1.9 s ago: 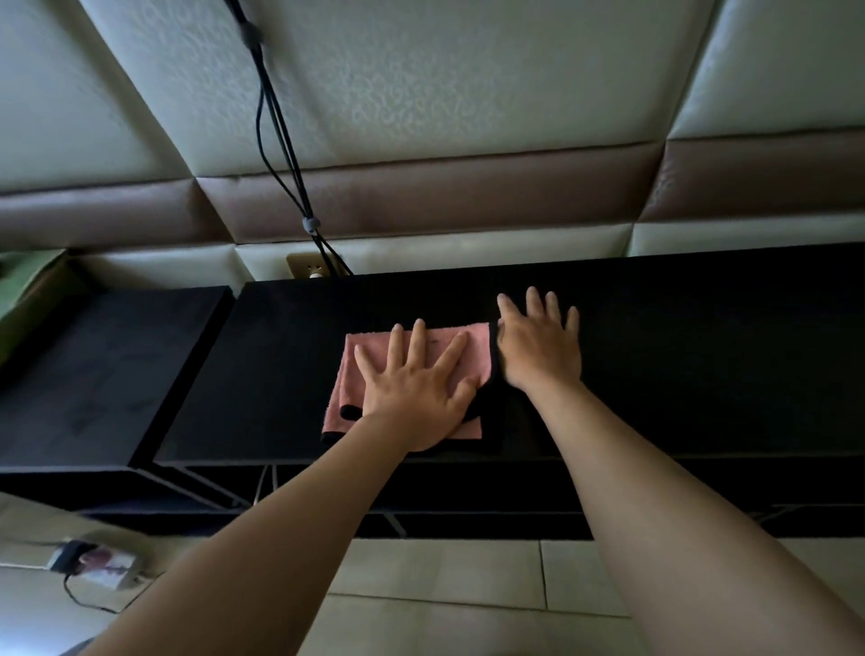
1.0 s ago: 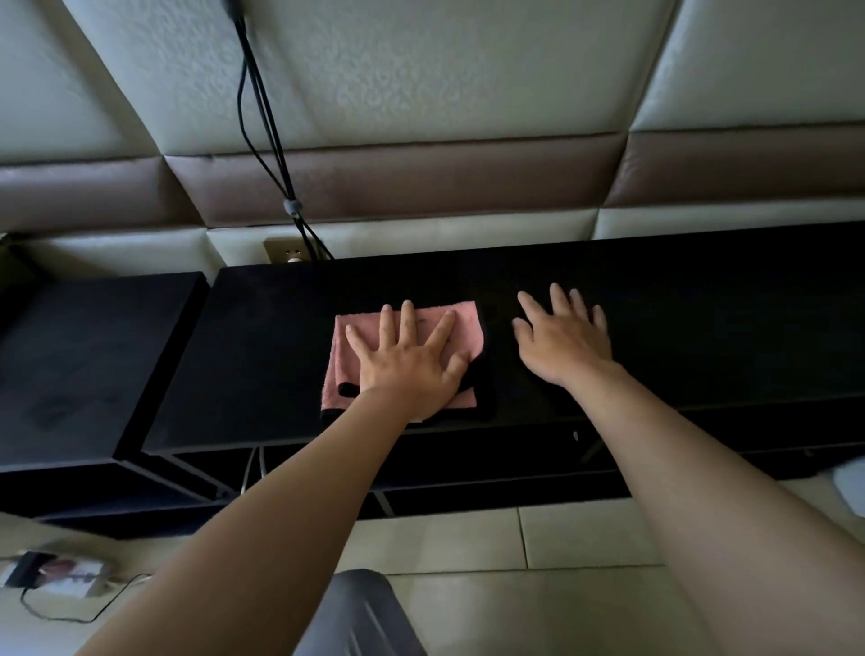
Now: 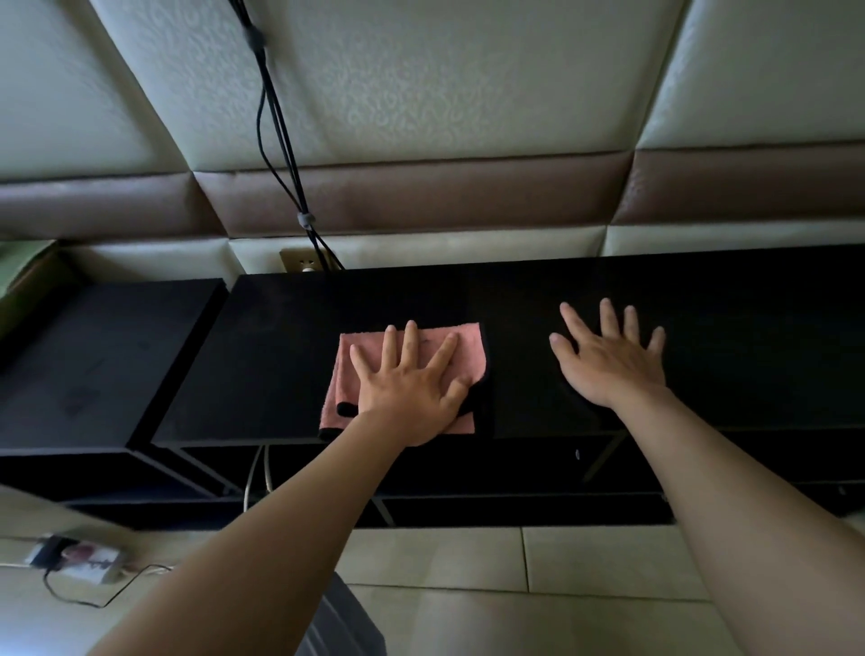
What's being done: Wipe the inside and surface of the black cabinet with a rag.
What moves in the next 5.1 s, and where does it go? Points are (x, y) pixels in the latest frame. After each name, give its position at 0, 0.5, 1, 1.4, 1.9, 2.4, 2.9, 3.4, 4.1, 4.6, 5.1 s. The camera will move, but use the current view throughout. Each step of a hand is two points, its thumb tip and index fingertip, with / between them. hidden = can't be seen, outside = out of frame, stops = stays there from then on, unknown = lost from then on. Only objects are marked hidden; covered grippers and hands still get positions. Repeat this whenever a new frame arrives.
pink rag with black trim: (408, 381) (432, 385) (450, 307) (455, 292) (464, 312) (482, 400) (481, 346) (477, 285) (492, 313) (520, 390) (529, 378)
left hand: (464, 372)/(452, 328) (492, 373)/(479, 328) (502, 296)/(489, 265) (504, 281)/(492, 253) (517, 307)/(502, 269) (547, 403)/(528, 352) (537, 337)/(524, 296) (530, 274)/(515, 260) (543, 304)/(536, 275) (587, 383)/(576, 341) (607, 367)/(577, 329)
right hand: (553, 333)/(567, 305) (554, 333)/(568, 304) (552, 335)/(566, 303) (553, 335)/(566, 301) (555, 334)/(566, 303) (560, 333)/(568, 305) (562, 337)/(566, 306) (560, 335)/(565, 301) (595, 335)/(590, 306) (606, 342)/(598, 309) (621, 338)/(634, 305)

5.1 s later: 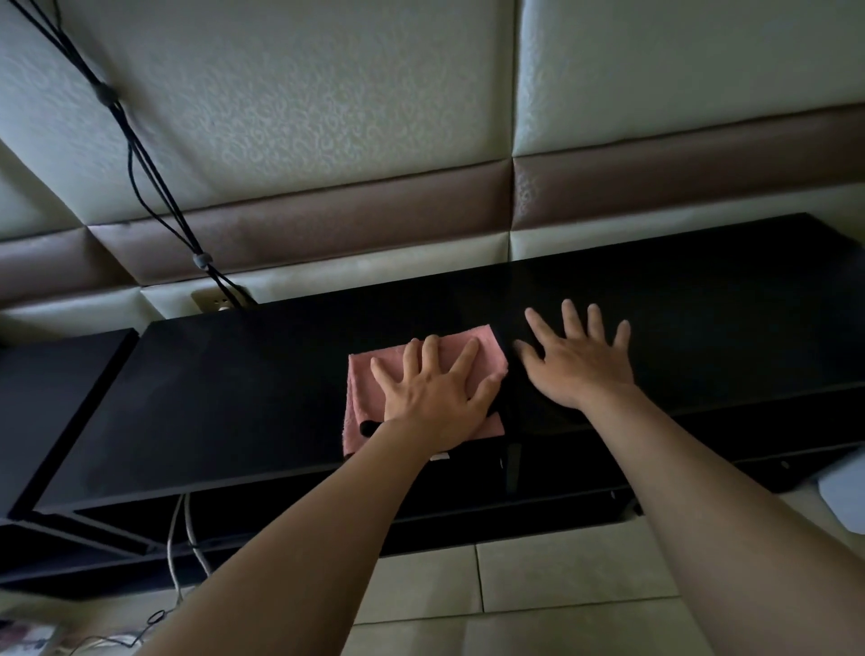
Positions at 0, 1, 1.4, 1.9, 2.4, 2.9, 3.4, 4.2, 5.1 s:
pink rag with black trim: (424, 392) (436, 301) (447, 351) (473, 410) (484, 360) (476, 298) (478, 291) (527, 401) (513, 289)
left hand: (494, 373)/(472, 338) (494, 285)/(474, 263) (512, 340)/(490, 307) (549, 400)/(519, 354) (556, 348)/(526, 312) (538, 283)/(513, 259) (539, 277)/(515, 253) (609, 395)/(570, 348) (575, 270)/(549, 249)
right hand: (515, 342)/(530, 306) (516, 339)/(530, 303) (544, 330)/(539, 303) (562, 338)/(550, 310) (578, 324)/(577, 296) (587, 323)/(583, 294) (588, 322)/(583, 294) (595, 323)/(585, 298) (609, 326)/(596, 292)

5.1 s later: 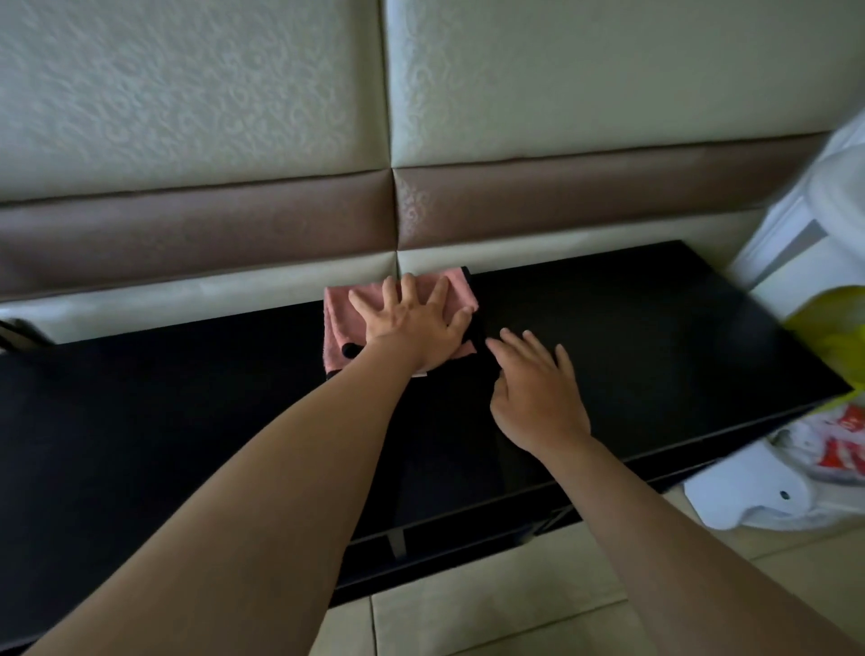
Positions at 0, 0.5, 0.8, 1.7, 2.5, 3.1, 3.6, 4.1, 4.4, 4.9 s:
pink rag with black trim: (400, 322) (400, 318) (400, 322) (468, 465) (463, 340) (463, 309) (499, 410) (515, 439) (508, 380) (501, 313)
left hand: (466, 304)/(440, 274) (467, 303)/(440, 270) (470, 309)/(445, 274) (560, 456)/(521, 392) (538, 328)/(506, 288) (530, 298)/(503, 264) (587, 406)/(551, 351) (605, 430)/(568, 370) (589, 366)/(553, 324) (572, 302)/(542, 268)
right hand: (502, 371)/(489, 329) (506, 372)/(490, 333) (512, 366)/(501, 329) (574, 365)/(582, 325) (575, 365)/(581, 324) (581, 360)/(580, 324) (591, 361)/(581, 327) (596, 365)/(586, 329) (606, 362)/(589, 331) (601, 358)/(592, 332)

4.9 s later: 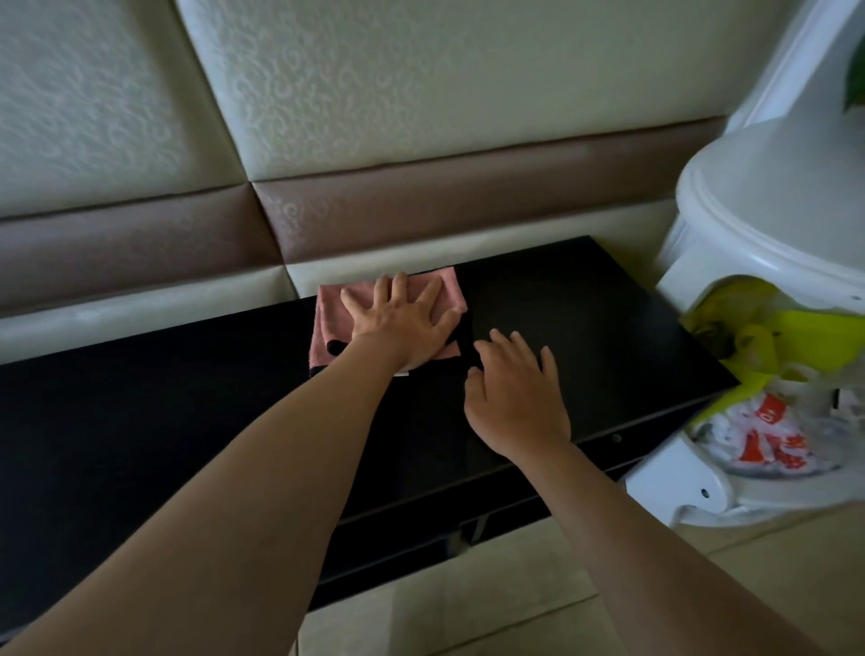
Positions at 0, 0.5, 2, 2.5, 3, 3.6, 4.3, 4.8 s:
pink rag with black trim: (389, 322) (391, 312) (438, 346) (439, 301) (441, 307) (451, 393) (461, 372) (466, 307)
left hand: (456, 307)/(435, 273) (457, 302)/(437, 268) (510, 335)/(488, 294) (505, 288)/(484, 256) (507, 301)/(485, 264) (532, 389)/(508, 337) (542, 360)/(515, 315) (537, 295)/(510, 261)
right hand: (475, 365)/(477, 337) (480, 362)/(481, 335) (530, 344)/(530, 311) (532, 344)/(531, 309) (536, 343)/(531, 309) (546, 342)/(533, 313) (555, 333)/(543, 319) (557, 339)/(546, 321)

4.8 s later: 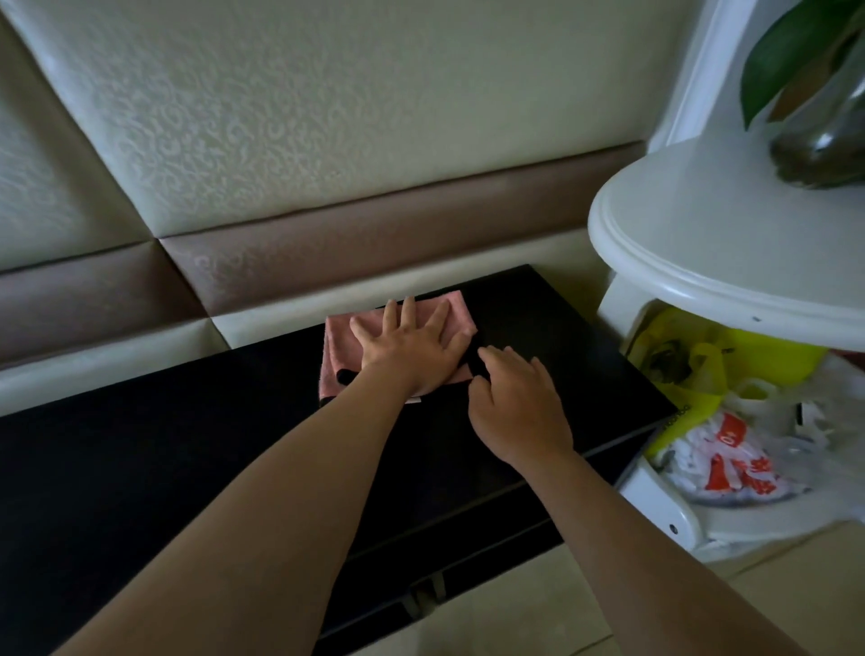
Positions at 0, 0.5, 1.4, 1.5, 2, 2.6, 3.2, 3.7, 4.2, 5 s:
pink rag with black trim: (397, 348) (402, 331) (400, 332) (399, 330) (402, 338) (452, 436) (455, 402) (456, 333) (456, 315) (482, 398)
left hand: (466, 330)/(442, 297) (467, 313)/(444, 284) (465, 315)/(443, 284) (466, 315)/(444, 285) (469, 323)/(447, 288) (537, 432)/(512, 372) (536, 393)/(512, 345) (526, 320)/(504, 288) (520, 306)/(499, 274) (442, 360)/(439, 330)
right hand: (483, 376)/(477, 357) (482, 373)/(478, 342) (482, 376)/(479, 345) (484, 377)/(479, 347) (530, 369)/(527, 340) (583, 373)/(593, 341) (584, 375)/(592, 344) (587, 376)/(594, 349) (587, 375)/(593, 351) (430, 405)/(448, 360)

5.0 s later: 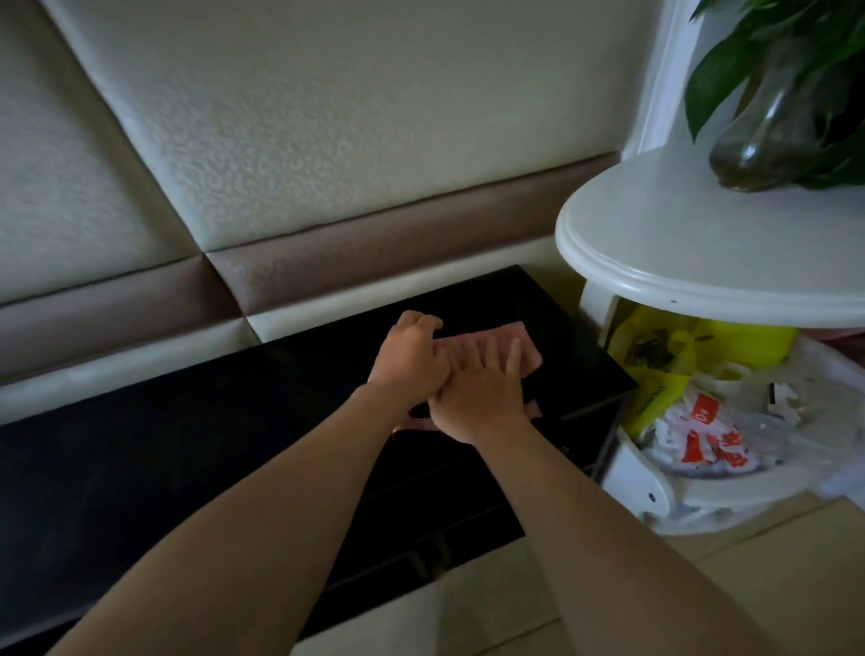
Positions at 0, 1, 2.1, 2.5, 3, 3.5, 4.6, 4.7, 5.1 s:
pink rag with black trim: (470, 379) (553, 371) (507, 309) (538, 370) (514, 308) (508, 316) (443, 364) (435, 348) (431, 241)
left hand: (435, 347)/(434, 323) (469, 316)/(466, 305) (437, 291)/(435, 290) (459, 292)/(455, 286) (457, 304)/(451, 308) (451, 312)/(445, 309) (408, 305)/(427, 301) (387, 295)/(407, 287) (313, 177)/(343, 161)
right hand: (425, 384)/(442, 348) (504, 361)/(503, 324) (467, 309)/(466, 282) (496, 373)/(489, 333) (466, 302)/(466, 280) (462, 318)/(462, 289) (502, 352)/(506, 342) (493, 347)/(500, 337) (501, 215)/(510, 189)

